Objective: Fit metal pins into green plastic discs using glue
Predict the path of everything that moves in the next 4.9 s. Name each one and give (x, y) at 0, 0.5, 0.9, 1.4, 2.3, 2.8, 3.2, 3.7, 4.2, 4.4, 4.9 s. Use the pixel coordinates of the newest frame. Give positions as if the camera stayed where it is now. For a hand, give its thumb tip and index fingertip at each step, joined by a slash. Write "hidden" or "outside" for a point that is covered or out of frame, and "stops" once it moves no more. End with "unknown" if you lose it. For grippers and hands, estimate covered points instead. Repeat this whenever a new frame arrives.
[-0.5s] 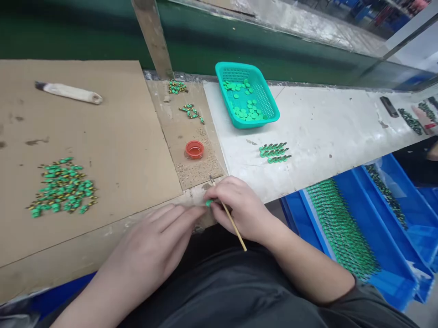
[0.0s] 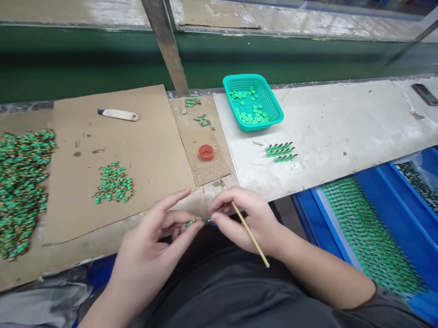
wooden glue applicator stick: (246, 228) (257, 211) (242, 191) (257, 174) (237, 177) (229, 176) (209, 186) (237, 186) (232, 188) (227, 194) (259, 176)
green plastic disc: (216, 198) (215, 198) (215, 198) (215, 198) (216, 199) hidden hidden hidden hidden hidden (207, 215)
small green and gold pin figure: (193, 222) (211, 219) (204, 204) (215, 197) (223, 197) hidden hidden hidden hidden hidden (207, 207)
left hand: (197, 223)/(187, 195) (204, 225)/(206, 220) (199, 205)/(198, 204) (211, 200)/(214, 198) (213, 202)/(219, 199) (213, 202)/(219, 199) (209, 202)/(205, 209) (214, 200)/(217, 201) (213, 202)/(218, 202) (214, 202)/(217, 205) (211, 204)/(204, 205)
right hand: (214, 213)/(213, 212) (208, 228)/(227, 210) (246, 190)/(234, 172) (247, 182)/(247, 172) (229, 186)/(224, 192) (218, 189)/(217, 195) (212, 196)/(204, 193) (226, 195)/(218, 195) (220, 199)/(216, 196) (218, 199)/(211, 200) (248, 173)/(250, 185)

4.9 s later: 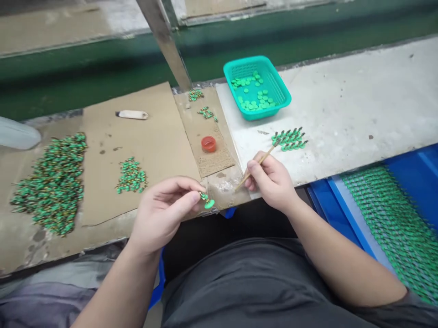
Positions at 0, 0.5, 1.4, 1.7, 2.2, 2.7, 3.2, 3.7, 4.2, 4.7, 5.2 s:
wooden glue applicator stick: (259, 164) (262, 185) (335, 200) (342, 186) (335, 179) (319, 180) (320, 185) (306, 180) (254, 158) (285, 162) (289, 165)
green plastic disc: (209, 204) (215, 191) hidden hidden hidden hidden hidden hidden hidden hidden hidden
small green and gold pin figure: (204, 196) (211, 185) hidden hidden hidden hidden hidden hidden hidden hidden hidden
left hand: (207, 192)/(202, 194) (215, 184)/(210, 185) (271, 144)/(265, 144) (265, 91)/(256, 84) (272, 113)/(265, 104) (275, 90)/(265, 87) (272, 139)/(259, 142) (237, 137)/(235, 143) (238, 160)/(236, 164) (233, 148)/(231, 150) (243, 158)/(239, 161)
right hand: (245, 161)/(251, 174) (249, 185)/(254, 198) (333, 193)/(317, 208) (338, 185)/(309, 203) (335, 178)/(310, 197) (314, 180)/(298, 199) (316, 187)/(301, 204) (292, 176)/(287, 184) (253, 159)/(249, 162) (278, 163)/(273, 166) (282, 164)/(277, 169)

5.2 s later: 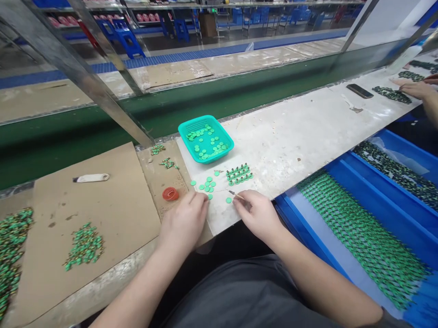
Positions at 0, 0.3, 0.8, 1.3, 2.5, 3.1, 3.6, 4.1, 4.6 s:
wooden glue applicator stick: (242, 200) (229, 199) (234, 198) (209, 181) (218, 206) (174, 180) (170, 179) stops
left hand: (204, 201)/(203, 203) (208, 216)/(212, 213) (202, 192)/(205, 193) (181, 238)/(185, 234) (178, 254)/(181, 246) (183, 260)/(185, 249) stops
right hand: (235, 200)/(234, 205) (228, 200)/(226, 200) (228, 200)/(224, 200) (213, 189)/(212, 190) (204, 208)/(194, 207) (153, 192)/(168, 200) stops

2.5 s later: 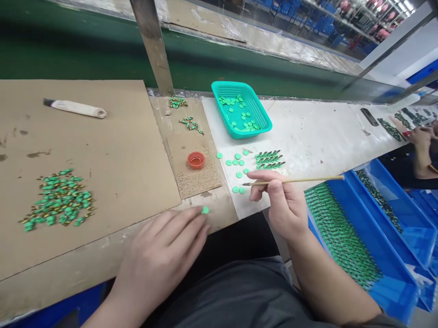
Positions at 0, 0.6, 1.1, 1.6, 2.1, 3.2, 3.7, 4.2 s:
wooden glue applicator stick: (294, 180) (227, 137) (220, 136) (220, 136) (223, 137) (224, 216) (232, 206) (235, 195)
left hand: (203, 229)/(207, 220) (201, 238)/(205, 225) (204, 239)/(205, 228) (204, 240)/(207, 228) (204, 240)/(206, 227) (204, 244)/(208, 225) (205, 247)/(208, 226) (203, 241)/(207, 222)
right hand: (271, 180)/(249, 177) (190, 146)/(203, 162) (189, 147)/(200, 163) (189, 148)/(200, 163) (190, 147)/(201, 162) (206, 210)/(202, 212) (207, 205)/(202, 208) (210, 207)/(198, 199)

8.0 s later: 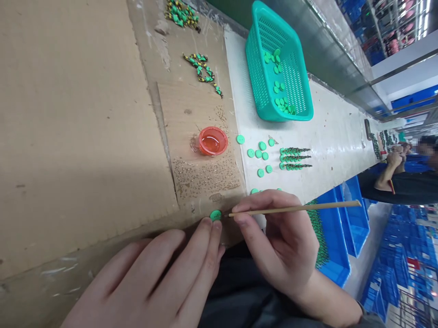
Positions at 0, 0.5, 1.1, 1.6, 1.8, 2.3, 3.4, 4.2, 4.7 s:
wooden glue applicator stick: (293, 209) (296, 214) (280, 263) (260, 247) (253, 240) (264, 253) (273, 264) (276, 269) outside
green plastic disc: (216, 215) (216, 215) (216, 215) (216, 219) (216, 221) (222, 225) (233, 257) (233, 257) hidden
left hand: (216, 272)/(223, 246) (209, 262)/(219, 243) (214, 263)/(224, 249) (214, 263)/(230, 248) (213, 266)/(230, 249) (211, 268)/(232, 251) unknown
right hand: (238, 221)/(246, 205) (247, 226)/(257, 212) (249, 228)/(239, 238) (239, 223)/(237, 235) (230, 221)/(231, 227) (245, 231)/(237, 238) (244, 248)/(249, 257) (247, 248)/(249, 261) unknown

